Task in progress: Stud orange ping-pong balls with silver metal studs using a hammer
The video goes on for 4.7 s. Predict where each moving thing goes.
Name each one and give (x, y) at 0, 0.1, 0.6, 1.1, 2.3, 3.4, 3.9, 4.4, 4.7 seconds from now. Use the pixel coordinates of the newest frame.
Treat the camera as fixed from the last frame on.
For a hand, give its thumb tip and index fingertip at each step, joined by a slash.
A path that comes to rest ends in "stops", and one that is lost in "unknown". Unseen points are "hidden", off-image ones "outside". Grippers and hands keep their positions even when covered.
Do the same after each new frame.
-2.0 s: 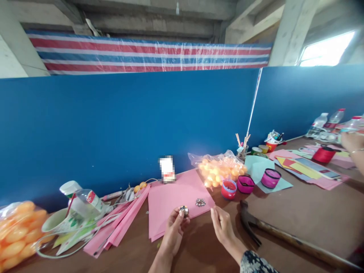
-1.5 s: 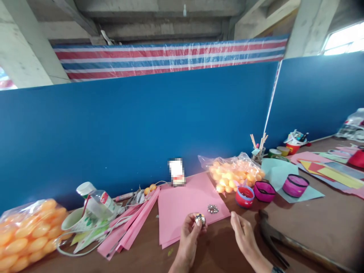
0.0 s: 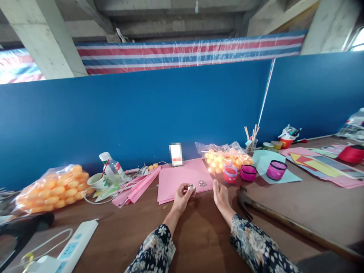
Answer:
orange ping-pong ball with silver studs: (192, 188) (192, 187) (191, 188) (190, 188) (190, 180) stops
left hand: (192, 188)/(192, 186) (192, 187)/(192, 186) (192, 186)/(191, 186) (191, 186)/(191, 186) (187, 182)/(189, 178) stops
right hand: (215, 180)/(215, 191) (215, 179)/(214, 191) (215, 180)/(212, 191) (216, 181)/(214, 192) (194, 184)/(193, 178) (193, 184)/(192, 178) (193, 181)/(193, 180) stops

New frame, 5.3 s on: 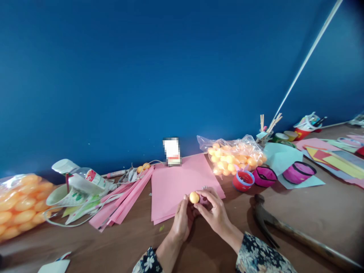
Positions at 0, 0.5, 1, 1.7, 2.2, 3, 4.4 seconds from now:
left hand: (187, 196)/(197, 196) (189, 197)/(196, 191) (192, 200)/(193, 188) (191, 198)/(193, 190) (190, 197)/(195, 192) (190, 198)/(190, 187) (189, 197)/(192, 190)

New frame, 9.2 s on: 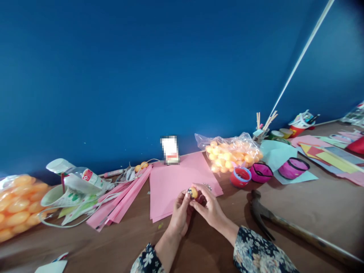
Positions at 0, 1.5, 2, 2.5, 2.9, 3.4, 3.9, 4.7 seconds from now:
right hand: (194, 200)/(193, 186) (196, 198)/(191, 187) (194, 200)/(192, 188) (220, 175)/(217, 172) (210, 186)/(208, 184) (209, 185)/(206, 185) (207, 187)/(204, 188) (207, 187)/(206, 190)

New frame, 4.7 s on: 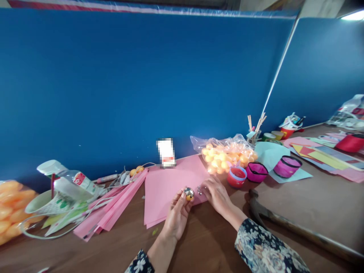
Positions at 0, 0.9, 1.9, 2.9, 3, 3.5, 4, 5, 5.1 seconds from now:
right hand: (203, 188)/(202, 191) (195, 192)/(195, 194) (194, 193)/(194, 196) stops

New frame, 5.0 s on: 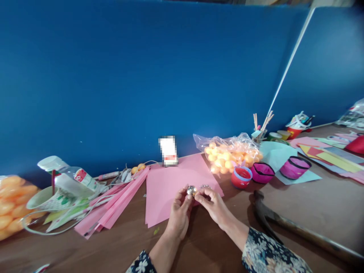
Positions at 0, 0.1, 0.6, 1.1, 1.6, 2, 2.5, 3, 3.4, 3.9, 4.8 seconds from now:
orange ping-pong ball with silver studs: (192, 190) (192, 190) (191, 191) (192, 191) (192, 192) (193, 192) (192, 191) (195, 193) (194, 195) (194, 199) (196, 191)
right hand: (197, 194)/(196, 199) (197, 194)/(196, 199) (197, 194)/(197, 200) (197, 195)/(197, 199) (197, 195)/(197, 199) (198, 194)/(198, 198) (197, 194)/(198, 193) (197, 199)/(194, 188) (196, 199)/(194, 190) (194, 205)/(192, 192) (198, 192)/(195, 186)

